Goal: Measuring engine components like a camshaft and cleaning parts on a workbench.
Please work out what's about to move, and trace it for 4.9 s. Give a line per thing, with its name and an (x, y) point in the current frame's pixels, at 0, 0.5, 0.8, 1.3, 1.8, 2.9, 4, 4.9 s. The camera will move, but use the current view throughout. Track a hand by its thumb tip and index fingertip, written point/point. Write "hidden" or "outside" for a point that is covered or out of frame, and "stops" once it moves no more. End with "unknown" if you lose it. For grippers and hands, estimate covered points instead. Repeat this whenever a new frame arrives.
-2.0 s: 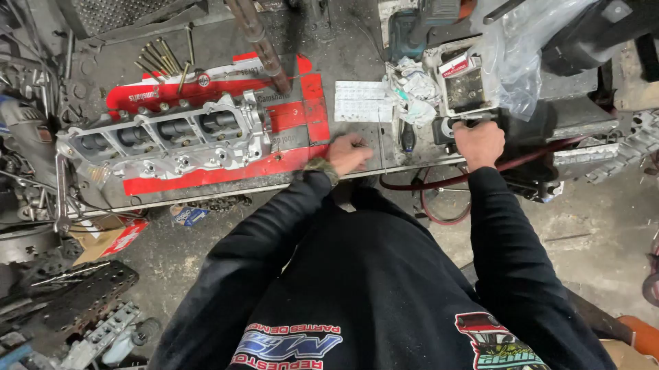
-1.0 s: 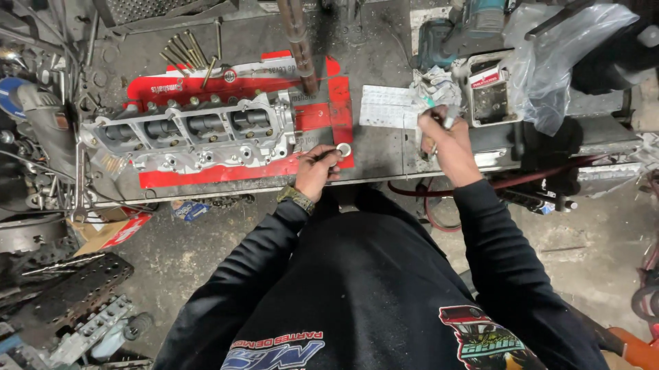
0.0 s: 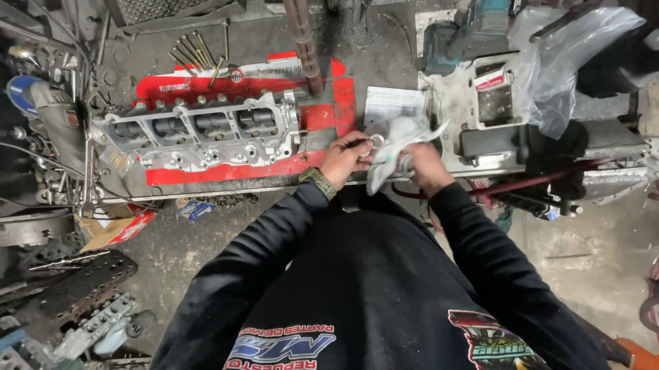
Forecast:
silver micrometer: (406, 162) (399, 161) (394, 160) (385, 158) (381, 149) (364, 147) (400, 139) (361, 143)
white rag with green marks: (396, 146) (373, 145) (371, 154) (358, 158) (358, 164) (343, 163) (329, 168) (329, 168)
round metal valve shim: (376, 141) (362, 148) (355, 152) (353, 151) hidden hidden (348, 147) (348, 168)
left hand: (371, 143)/(371, 140) (355, 147)/(360, 148) (346, 154)/(347, 155) (348, 154)/(349, 154) (353, 160)/(356, 159) (348, 163)/(348, 159) (341, 152)/(339, 146) (346, 170)/(344, 161)
right hand: (406, 158)/(400, 156) (377, 167)/(368, 160) (383, 165)/(390, 171) (369, 154)/(372, 155) (360, 157)/(367, 160) (347, 150)/(361, 166) (396, 111)/(388, 114) (373, 115)/(355, 117)

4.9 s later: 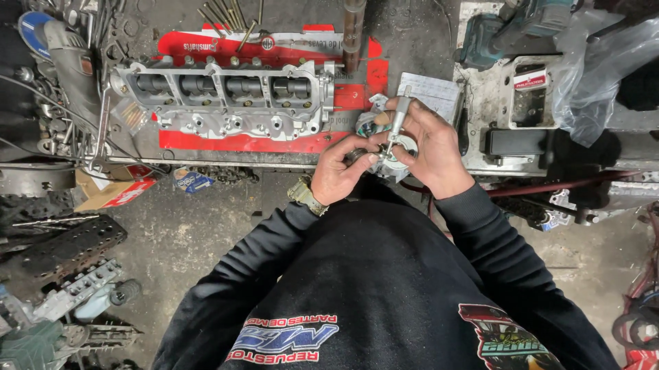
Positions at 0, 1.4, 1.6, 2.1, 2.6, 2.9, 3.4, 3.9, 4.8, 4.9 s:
silver micrometer: (396, 132) (393, 126) (393, 121) (395, 112) (394, 112) (398, 112) (414, 115) (395, 140) stops
round metal valve shim: (380, 155) (377, 149) (377, 146) (377, 141) (378, 139) (382, 142) (329, 58) outside hidden hidden
left hand: (377, 157)/(377, 148) (373, 154)/(373, 143) (366, 145)/(367, 134) (368, 142)/(374, 125) (370, 142)/(380, 132) (372, 144)/(382, 133) (324, 62)/(329, 67) outside unknown
right hand: (415, 105)/(394, 104) (417, 88)/(389, 104) (418, 84)/(388, 99) (420, 71)/(390, 87) (424, 75)/(391, 85) (426, 75)/(391, 85) (442, 76)/(411, 84) (414, 99)/(388, 111) (413, 106)/(389, 110) (414, 106)/(388, 110)

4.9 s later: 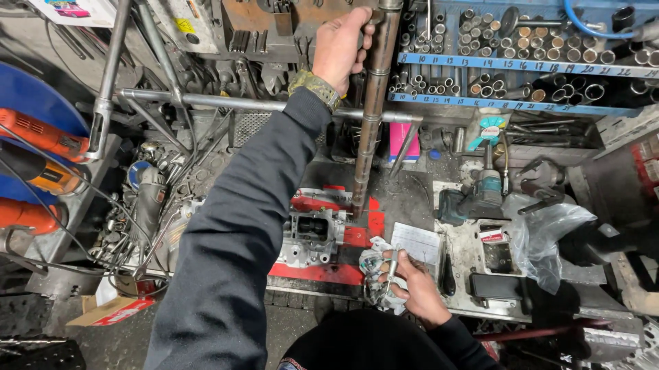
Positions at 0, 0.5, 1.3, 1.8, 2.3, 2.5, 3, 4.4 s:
silver micrometer: (391, 274) (390, 276) (390, 279) (390, 278) (389, 280) (393, 276) (405, 208) (393, 233)
round metal valve shim: hidden hidden hidden hidden hidden (357, 101) (376, 215) (380, 253)
left hand: (365, 11)/(368, 32) (364, 7)/(367, 28) (370, 13)/(375, 35) (372, 12)/(377, 34) (369, 27)/(362, 56) (355, 103)/(365, 97) (377, 225)/(380, 211) (369, 246)/(368, 249)
right hand: (403, 251)/(384, 254) (402, 250)/(383, 255) (399, 255)/(381, 260) (399, 253)/(380, 259) (398, 256)/(380, 262) (402, 251)/(383, 257) (429, 178)/(401, 181) (417, 204)/(387, 212)

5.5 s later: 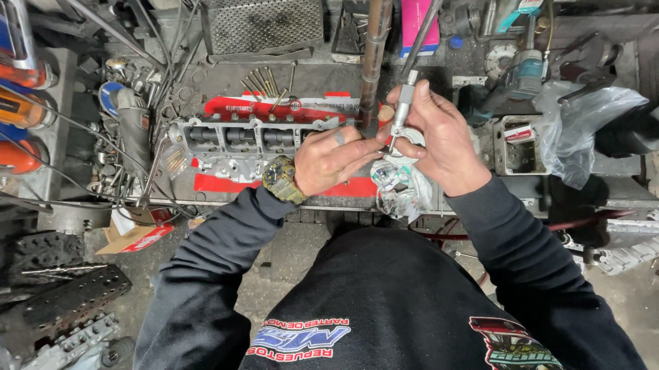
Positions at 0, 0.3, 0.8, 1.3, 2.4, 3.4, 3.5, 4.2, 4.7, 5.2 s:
silver micrometer: (401, 119) (402, 122) (413, 199) (433, 220) (407, 163) (399, 164) stops
round metal valve shim: (387, 151) (389, 154) (402, 213) hidden (391, 190) (384, 193) (383, 193) stops
left hand: (377, 150)/(381, 146) (375, 151)/(382, 148) (397, 209)/(401, 204) (362, 204)/(361, 203) (385, 190)/(390, 181) (378, 196)/(384, 184) (379, 196)/(385, 186) (377, 194)/(382, 180) (373, 188)/(374, 175) (372, 190)/(378, 182)
right hand: (429, 80)/(395, 96) (432, 86)/(399, 100) (434, 169)/(413, 179) (456, 192)/(436, 198) (433, 129)/(407, 140) (417, 135)/(397, 139) (424, 130)/(393, 138) stops

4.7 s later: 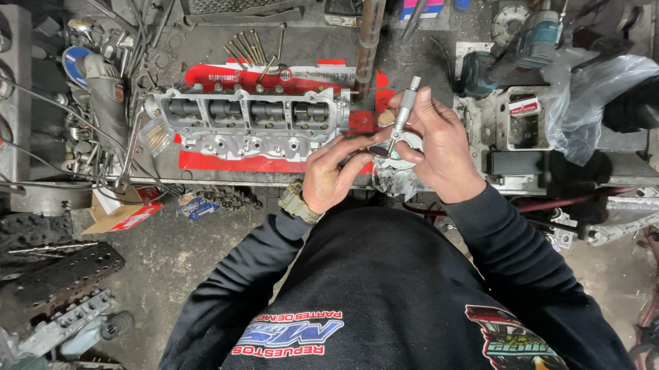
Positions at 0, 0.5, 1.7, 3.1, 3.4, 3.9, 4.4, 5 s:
silver micrometer: (402, 124) (399, 126) (433, 144) (412, 125) (401, 131) (399, 133) (409, 136) (412, 178)
round metal valve shim: (379, 151) (379, 157) outside hidden hidden hidden hidden hidden
round metal valve shim: hidden hidden hidden (388, 153) (381, 165) (378, 165) (380, 160) (354, 18)
left hand: (371, 157)/(373, 143) (370, 160)/(377, 150) outside (378, 154)/(387, 145) (371, 165)/(381, 159) (367, 166)/(377, 158) (374, 158)/(381, 151) (343, 14)/(347, 32)
right hand: (429, 84)/(395, 100) (431, 88)/(393, 101) (463, 117)/(438, 117) (451, 91)/(418, 95) (431, 93)/(399, 101) (427, 94)/(391, 105) (439, 95)/(408, 99) (432, 146)/(409, 150)

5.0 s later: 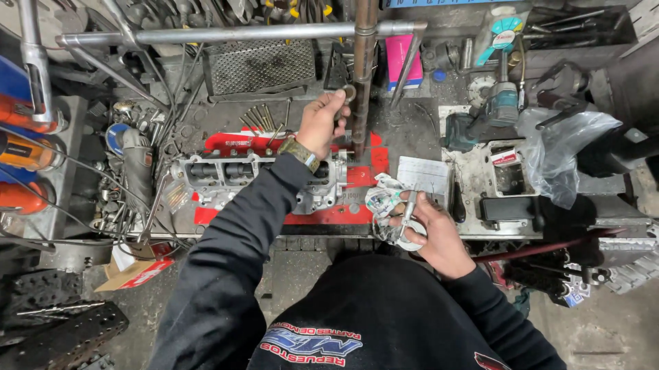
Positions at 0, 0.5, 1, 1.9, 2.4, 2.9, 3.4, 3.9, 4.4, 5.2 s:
silver micrometer: (407, 220) (406, 219) (398, 221) (383, 177) (375, 184) (376, 183) (411, 191) (411, 206) (404, 189) (381, 180)
round metal valve shim: (348, 92) (352, 36) hidden hidden hidden hidden hidden hidden hidden hidden
round metal valve shim: hidden hidden hidden (366, 200) (365, 210) (366, 209) (357, 112) hidden hidden hidden
round metal valve shim: hidden hidden hidden hidden hidden hidden hidden hidden (362, 137) (368, 205)
left hand: (339, 90)/(343, 103) (345, 35)/(350, 49) (357, 47)/(336, 66) (358, 203)/(366, 195) (357, 212)/(365, 204) (357, 211)/(365, 202) (351, 115)/(355, 127) (353, 44)/(355, 59) (360, 140)/(368, 138) (354, 204)/(366, 198)
right hand: (421, 190)/(403, 195) (422, 193)/(403, 194) (411, 195)/(392, 197) (402, 147)/(379, 151) (389, 153)/(370, 160) (387, 154)/(372, 160) (431, 165)/(409, 169) (430, 179)/(410, 181) (422, 163)/(401, 168) (396, 150)/(379, 155)

